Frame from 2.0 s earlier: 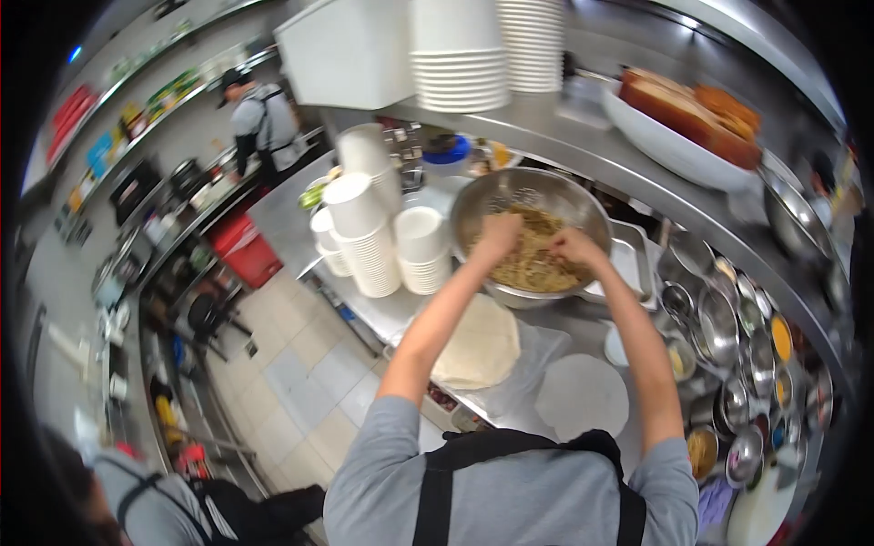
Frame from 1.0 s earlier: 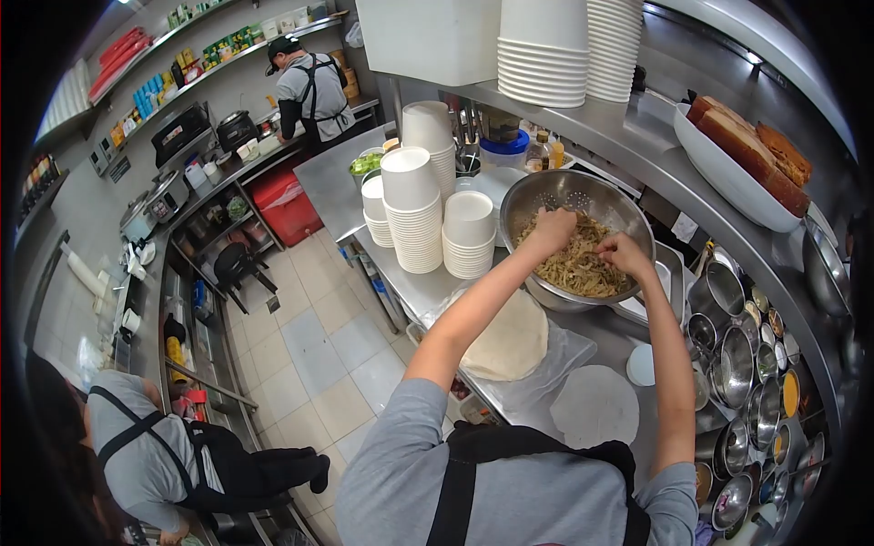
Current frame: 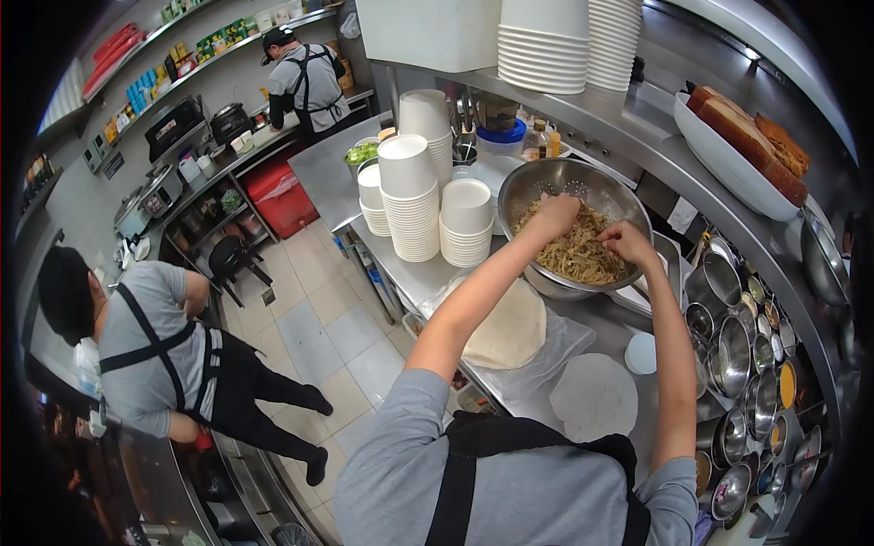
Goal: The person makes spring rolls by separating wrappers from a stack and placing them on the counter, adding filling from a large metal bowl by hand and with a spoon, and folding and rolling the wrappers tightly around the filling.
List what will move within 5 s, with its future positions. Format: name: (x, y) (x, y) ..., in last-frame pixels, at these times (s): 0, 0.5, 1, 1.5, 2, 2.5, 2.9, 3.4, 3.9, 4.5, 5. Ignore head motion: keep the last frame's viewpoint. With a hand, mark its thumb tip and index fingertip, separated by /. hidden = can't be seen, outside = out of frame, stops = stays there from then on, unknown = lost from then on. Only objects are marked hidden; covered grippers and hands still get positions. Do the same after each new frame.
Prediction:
metal spoon: (591, 240) (600, 235) (642, 354) (609, 413) (608, 403) (627, 401) (654, 335) (596, 249) (604, 258) (636, 273) (621, 414)
portion of shredded vegetable filling: hidden hidden (633, 348) (598, 408) (598, 407) (598, 408) (596, 407) (591, 402) (591, 402) (591, 402) (598, 411)
left hand: (567, 223)/(569, 215) (568, 234)/(572, 213) (623, 349)/(628, 332) (585, 405)/(602, 390) (588, 412)/(605, 402) (593, 404)/(602, 398) (593, 402)/(611, 399) (595, 373)/(613, 365) (565, 265)/(567, 258) (616, 270)/(615, 262) (607, 403)/(616, 398)
right hand: (603, 244)/(597, 242) (609, 244)/(602, 242) (663, 368)/(657, 360) (622, 424)/(619, 422) (625, 410)/(624, 412) (648, 421)/(650, 420) (669, 372)/(665, 370) (622, 265)/(620, 257) (617, 274)/(615, 271) (667, 294)/(660, 287) (641, 424)/(638, 422)

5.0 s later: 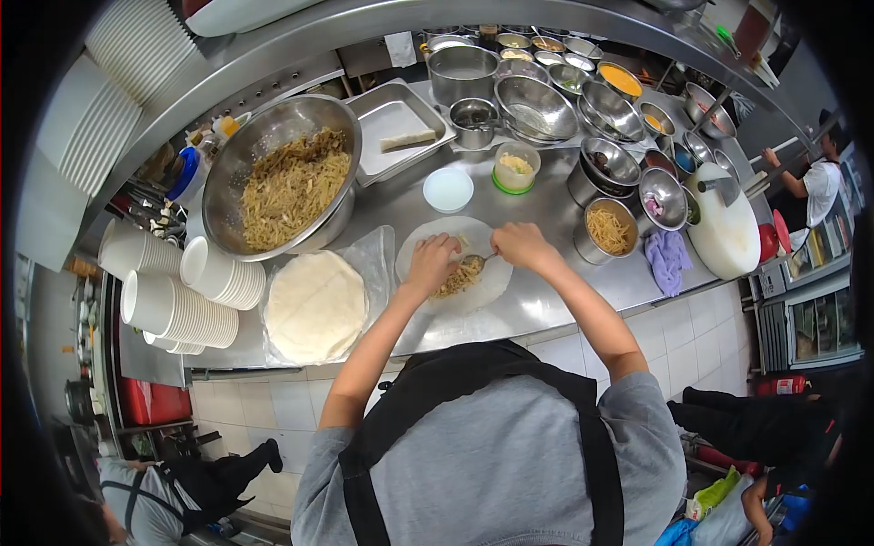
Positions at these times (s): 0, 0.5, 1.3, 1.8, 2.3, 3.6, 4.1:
metal spoon: (477, 261) (473, 258) (479, 252) (478, 251) (380, 180) (305, 191) (310, 154)
left hand: (456, 265)/(458, 253) (460, 282)/(473, 270) (436, 231)/(447, 229) (432, 250)/(441, 244) (352, 243)/(352, 233) (278, 230)/(276, 224) (277, 177)/(275, 170)
right hand: (504, 248)/(500, 249) (493, 242)/(491, 242) (519, 261)/(509, 254) (526, 262)/(514, 256) (436, 183)/(419, 176) (319, 192)/(315, 192) (343, 145)/(333, 145)

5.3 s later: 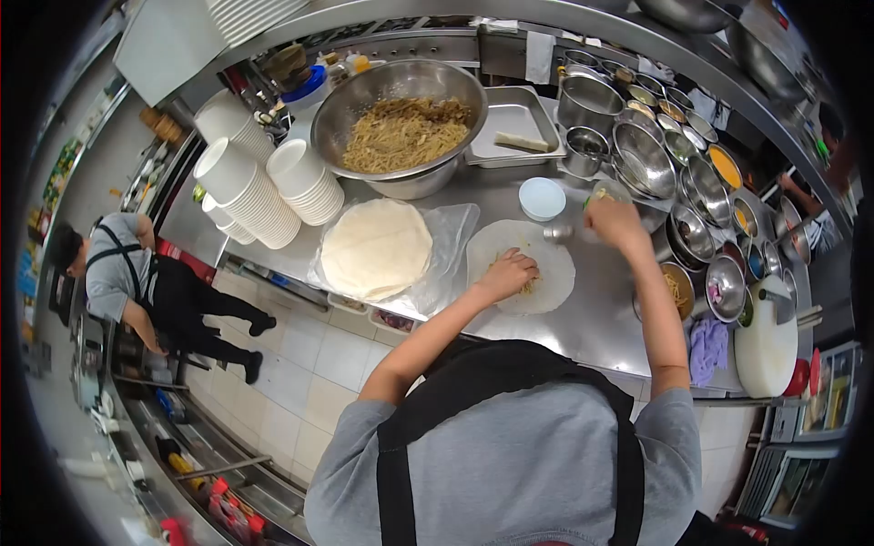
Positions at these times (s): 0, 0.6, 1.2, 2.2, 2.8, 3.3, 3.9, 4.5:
metal spoon: (561, 233) (423, 155) stops
left hand: (527, 277)/(534, 274) (528, 275)/(533, 270) (488, 281)/(491, 272) (502, 288)/(508, 266) (490, 294)/(499, 267) (501, 290)/(504, 266) (510, 288)/(515, 260) (506, 283)/(510, 271)
right hand: (592, 221)/(588, 221) (454, 149)/(451, 150) (513, 276)/(515, 268) (520, 286)/(520, 264) (506, 294)/(506, 265) (526, 293)/(529, 261) (530, 297)/(530, 267) (536, 278)/(534, 272)

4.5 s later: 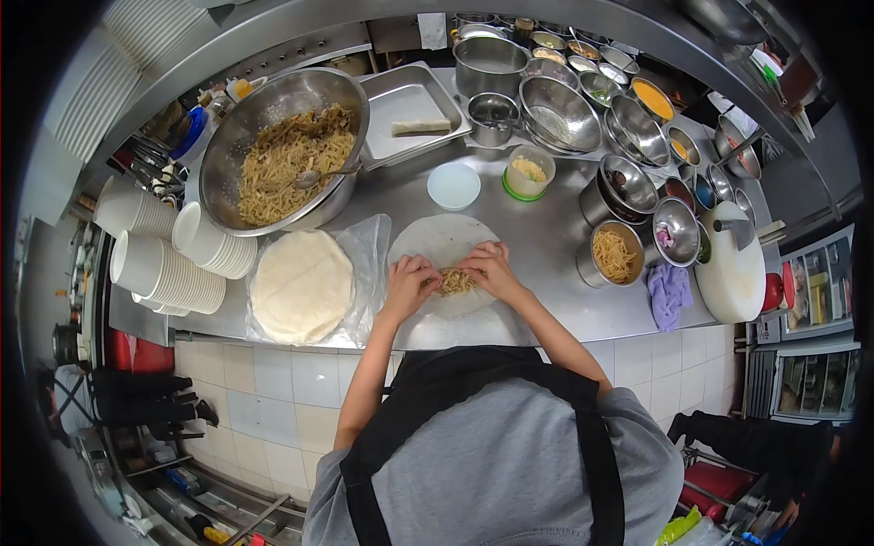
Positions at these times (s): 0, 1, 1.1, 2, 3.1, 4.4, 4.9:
left hand: (437, 290)/(437, 278) (441, 291)/(441, 284) (440, 283)/(440, 276) (438, 250)/(437, 245) (444, 276)/(442, 252) (443, 281)/(446, 260) (441, 267)/(440, 256)
right hand: (466, 276)/(463, 270) (470, 302)/(472, 294) (467, 289)/(469, 283) (456, 268)/(457, 257) (453, 270)/(444, 250) (460, 278)/(459, 263) (458, 263)/(460, 252)

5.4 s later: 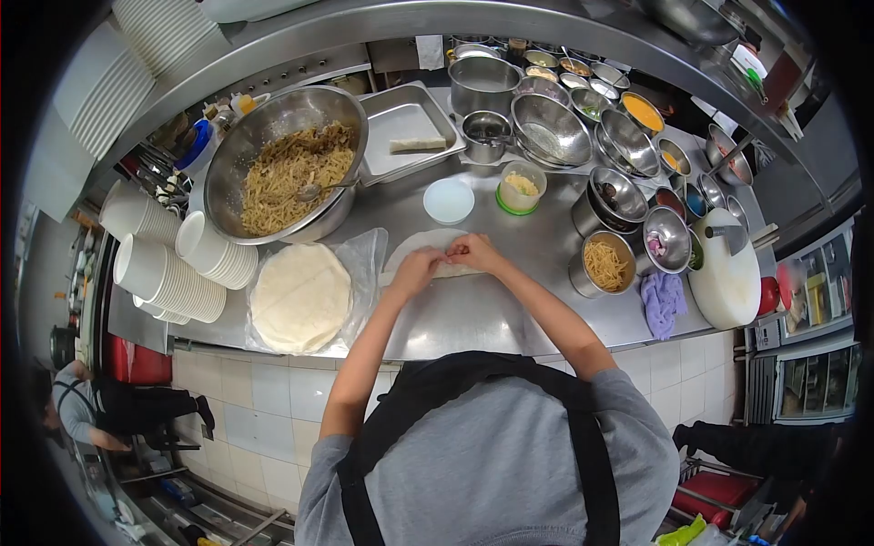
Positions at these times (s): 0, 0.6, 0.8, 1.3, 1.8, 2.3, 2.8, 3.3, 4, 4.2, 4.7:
left hand: (441, 269)/(442, 256) (441, 280)/(446, 259) (443, 281)/(446, 260) (451, 277)/(454, 252) (450, 278)/(457, 261) (449, 279)/(454, 262) (448, 282)/(447, 250) (404, 279)/(413, 267) (422, 278)/(411, 258) (428, 285)/(422, 264) (425, 271)/(423, 258)
right hand: (450, 262)/(451, 255) (470, 242)/(468, 241) (467, 238)/(465, 237) (463, 256)/(458, 255) (484, 264)/(477, 257) (470, 263)/(466, 255) (457, 276)/(453, 271) (458, 277)/(454, 270) (457, 286)/(454, 272) (458, 286)/(452, 270) (457, 265)/(454, 256)

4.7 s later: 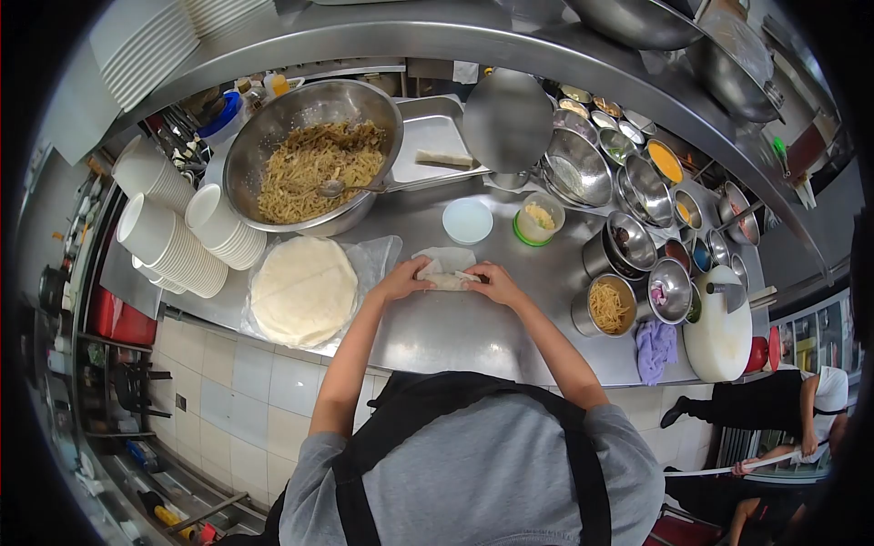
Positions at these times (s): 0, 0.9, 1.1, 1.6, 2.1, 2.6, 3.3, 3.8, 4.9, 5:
round spring roll wrapper: (445, 272) (445, 268) (445, 286) stops
left hand: (434, 287)/(434, 274) (432, 286)/(444, 270) (427, 302)/(443, 289) (445, 311)/(458, 292) (443, 307)/(458, 292) (442, 308)/(457, 292) (443, 307)/(458, 292) (443, 307)/(457, 291) (438, 300)/(457, 289) (437, 299)/(456, 288)
right hand: (466, 286)/(465, 277) (467, 286)/(459, 270) (465, 306)/(459, 290) (468, 293)/(468, 278) (471, 246)/(466, 237) (446, 279)/(431, 271) (459, 249)/(460, 235) (464, 286)/(456, 273) (482, 291)/(477, 272) (476, 299)/(475, 279)

